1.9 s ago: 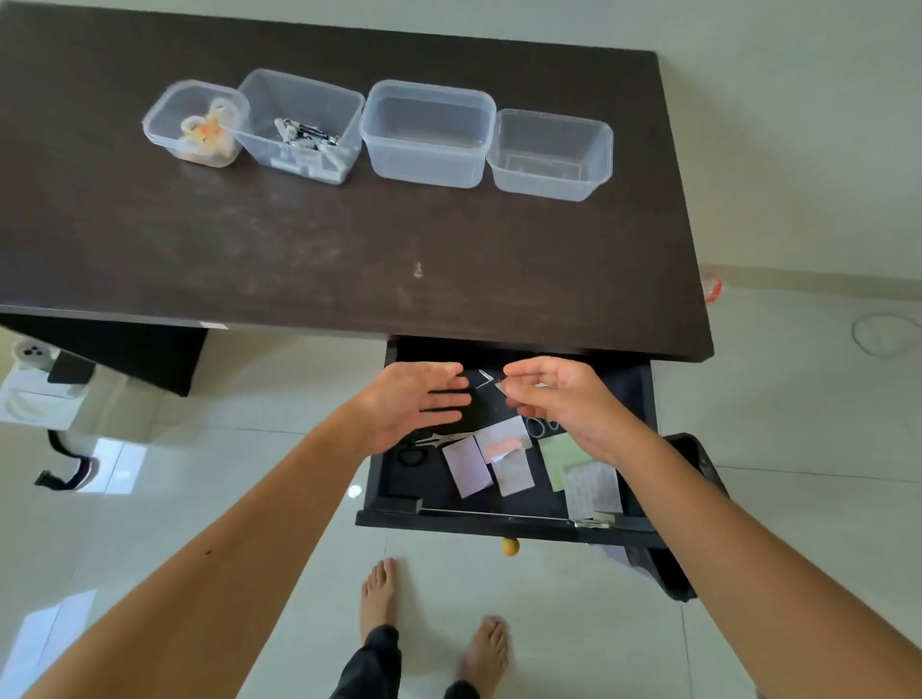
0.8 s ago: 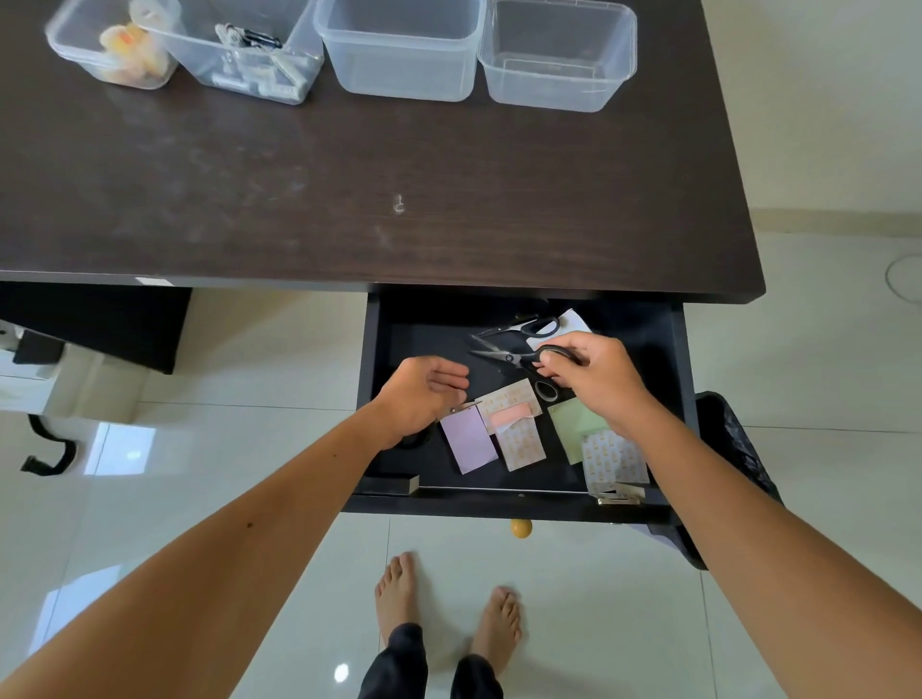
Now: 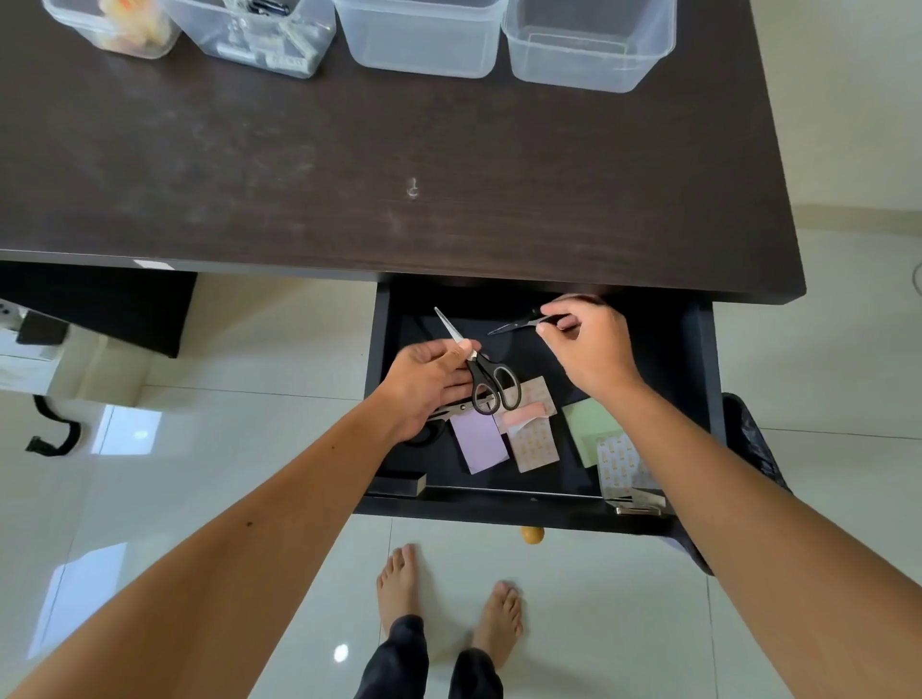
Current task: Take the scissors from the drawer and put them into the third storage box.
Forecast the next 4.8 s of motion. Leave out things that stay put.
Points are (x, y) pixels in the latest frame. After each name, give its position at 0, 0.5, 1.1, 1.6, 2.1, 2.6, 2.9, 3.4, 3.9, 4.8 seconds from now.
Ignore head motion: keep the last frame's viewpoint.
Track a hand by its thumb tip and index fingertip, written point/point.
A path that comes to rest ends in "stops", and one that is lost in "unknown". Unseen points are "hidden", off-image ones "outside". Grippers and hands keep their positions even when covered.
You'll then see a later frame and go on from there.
black-handled scissors: (481, 366) (471, 376) (485, 384) (480, 384) (461, 361) (458, 355) (459, 361) (481, 387) (467, 394) (339, 135)
black-handled scissors: (536, 320) (534, 351) (512, 373) (491, 373) (467, 349) (465, 345) (470, 344) (493, 373) (485, 380) (329, 78)
black-handled scissors: (439, 417) (439, 417) (439, 417) (439, 417) (439, 417) (508, 393) (532, 402) (521, 392) (507, 398) (337, 95)
left hand: (469, 349)/(480, 351) (466, 353)/(475, 356) (488, 346)/(496, 365) (490, 382)/(486, 368) (465, 361)/(472, 349) (463, 359)/(468, 344) (463, 359)/(469, 345) (499, 394)/(500, 376) (486, 400)/(488, 382) (317, 96)/(329, 87)
right hand: (543, 325)/(541, 311) (553, 355)/(544, 344) (527, 368)/(515, 363) (510, 370)/(510, 344) (478, 406)/(478, 389) (491, 407)/(493, 395) (544, 378)/(541, 373) (524, 368)/(530, 355) (512, 383)/(512, 358) (359, 77)/(357, 70)

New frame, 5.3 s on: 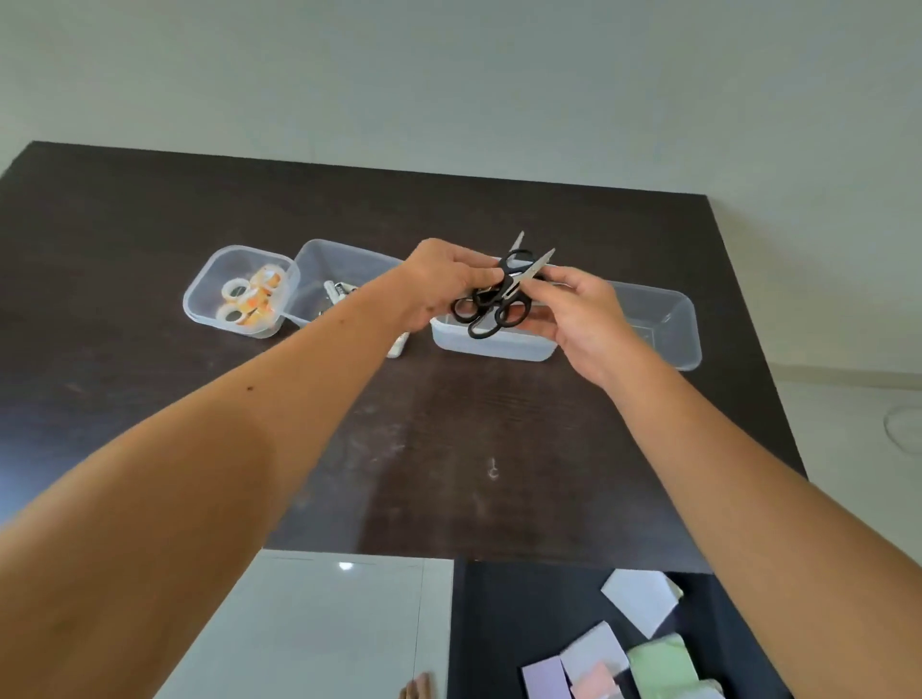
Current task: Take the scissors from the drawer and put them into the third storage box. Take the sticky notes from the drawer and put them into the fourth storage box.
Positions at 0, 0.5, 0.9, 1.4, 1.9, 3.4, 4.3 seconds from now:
black-handled scissors: (490, 288) (489, 297) (479, 312) stops
black-handled scissors: (506, 277) (505, 285) (487, 314) stops
black-handled scissors: (509, 295) (502, 302) (495, 316) stops
white patterned sticky note pad: (641, 600) (641, 600) (641, 600) (641, 600) (641, 600) (588, 609) (556, 597)
small patterned sticky note pad: (592, 650) (592, 650) (592, 650) (592, 650) (592, 650) (592, 650) (611, 651)
left hand: (496, 280)/(501, 276) (490, 279)/(498, 273) (487, 273)/(493, 267) (511, 352)/(513, 338) (578, 588)/(580, 567) (571, 621)/(565, 603) (540, 597)/(539, 580)
right hand: (523, 286)/(520, 278) (521, 298)/(516, 301) (540, 307)/(528, 307) (591, 405)/(586, 389) (676, 618)/(667, 595) (607, 609)/(604, 588) (632, 646)/(630, 626)

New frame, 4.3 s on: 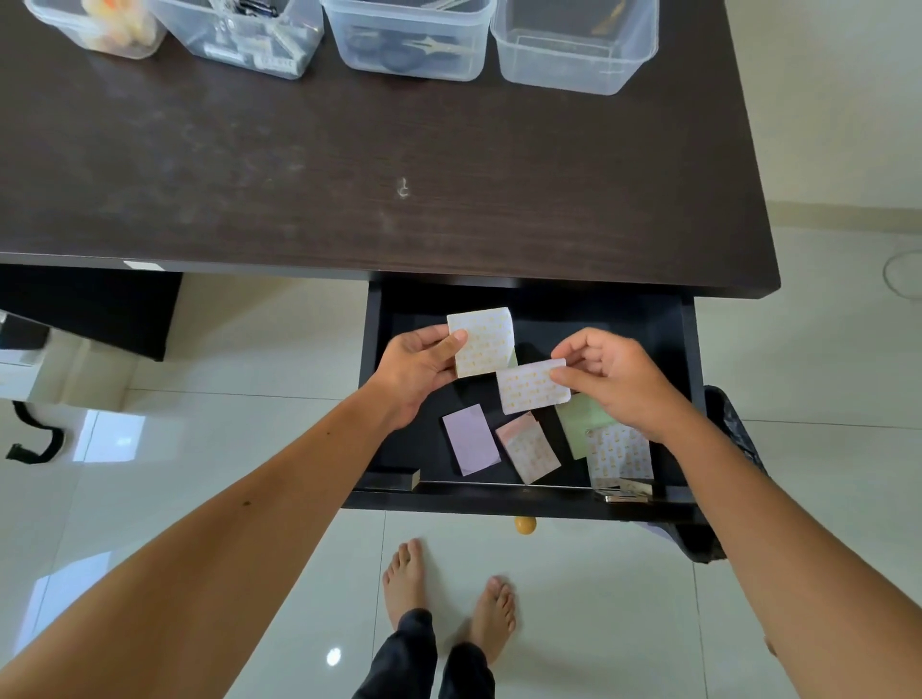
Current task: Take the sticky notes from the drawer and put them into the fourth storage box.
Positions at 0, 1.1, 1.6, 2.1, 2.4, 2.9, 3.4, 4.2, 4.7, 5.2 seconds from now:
white patterned sticky note pad: (481, 342) (490, 350) (484, 347) (484, 353) (476, 351) (465, 342) (462, 336) (516, 352) (525, 362) (498, 356)
small patterned sticky note pad: (533, 385) (490, 343) (484, 340) (486, 347) (479, 347) (470, 338) (465, 332) (519, 347) (530, 358) (503, 352)
pink patterned sticky note pad: (527, 447) (527, 448) (530, 415) (522, 356) (509, 353) (491, 340) (485, 334) (533, 346) (544, 361) (517, 355)
purple sticky note pad: (470, 438) (470, 438) (470, 438) (470, 438) (470, 438) (470, 438) (470, 439) (561, 362) (559, 372) (532, 363)
left hand: (463, 338)/(469, 333) (475, 347)/(480, 343) (468, 345)/(474, 341) (481, 347)/(488, 347) (490, 363)/(486, 348) (480, 353)/(472, 336) (474, 347)/(467, 331) (531, 362)/(528, 345) (550, 380)/(535, 355) (522, 369)/(513, 352)
right hand: (554, 377)/(553, 359) (522, 448)/(506, 404) (536, 403)/(535, 385) (524, 337)/(527, 323) (510, 335)/(515, 320) (536, 371)/(524, 373) (479, 448)/(471, 395) (573, 362)/(583, 341) (593, 370)/(602, 347) (597, 454)/(565, 382)

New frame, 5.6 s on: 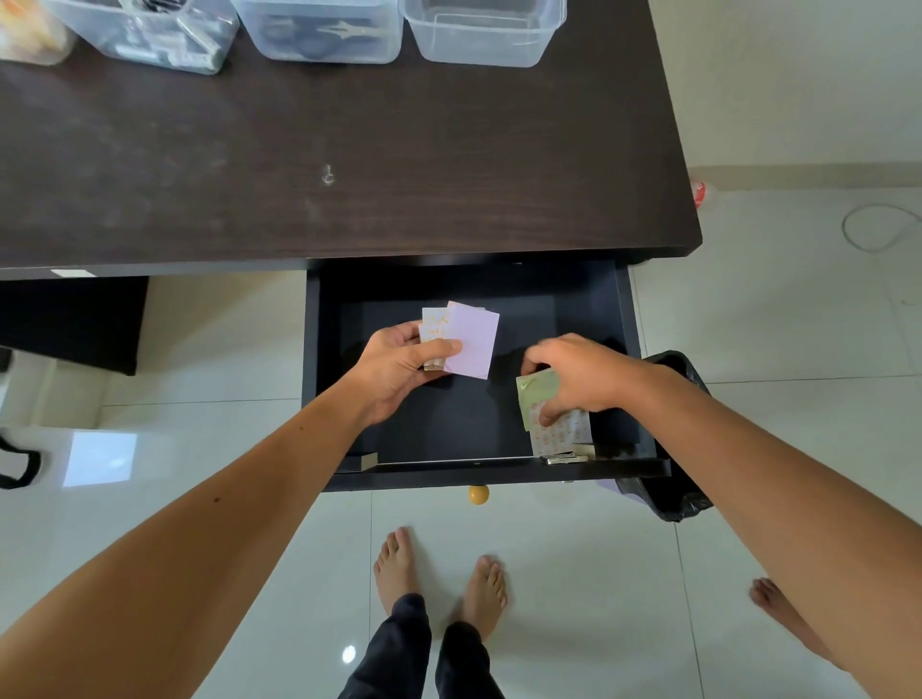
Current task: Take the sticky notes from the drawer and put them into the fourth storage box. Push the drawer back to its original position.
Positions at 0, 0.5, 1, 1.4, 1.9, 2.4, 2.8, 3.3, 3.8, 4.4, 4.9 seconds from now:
white patterned sticky note pad: (436, 336) (424, 329) (415, 316) (426, 288) (439, 185) outside outside (485, 39) (475, 35) stops
small patterned sticky note pad: (439, 331) (427, 324) (418, 310) (429, 284) (443, 180) outside outside (487, 36) (474, 31) stops
pink patterned sticky note pad: (460, 334) (447, 326) (435, 312) (442, 286) (450, 186) outside outside (487, 42) (470, 40) stops
purple sticky note pad: (470, 340) (456, 332) (436, 311) (438, 284) (441, 172) outside outside (480, 22) (456, 18) stops
green and patterned sticky notes: (552, 411) (522, 359) (483, 319) (471, 287) (473, 162) outside outside (490, 0) stops
left hand: (458, 348)/(451, 332) (447, 340)/(439, 323) (420, 313)/(430, 311) (413, 262)/(437, 276) (412, 134)/(442, 165) outside outside outside outside (429, 402)/(394, 320) (381, 503)/(371, 472)
right hand: (537, 421)/(527, 377) (520, 355)/(520, 316) (486, 308)/(493, 293) (471, 267)/(480, 234) (471, 137)/(472, 126) outside outside outside outside (517, 400)/(533, 312) (532, 494)/(531, 465)

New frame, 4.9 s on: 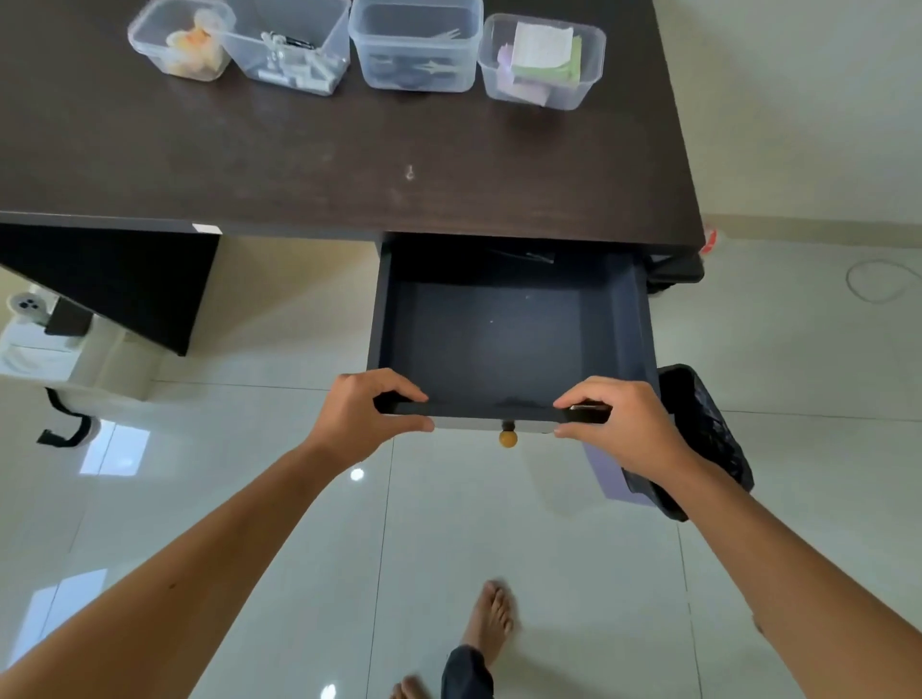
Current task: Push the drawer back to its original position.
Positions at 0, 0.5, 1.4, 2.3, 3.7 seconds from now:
black drawer with yellow knob: (511, 334) (509, 329) (505, 285) (505, 271) (509, 254)
left hand: (432, 424)/(424, 402) (425, 409)/(417, 386) (441, 305)/(399, 225) (446, 260)/(408, 225) (422, 258)/(415, 206)
right hand: (556, 434)/(557, 410) (554, 422)/(562, 397) (555, 309)/(606, 223) (551, 265)/(597, 239) (573, 277)/(586, 232)

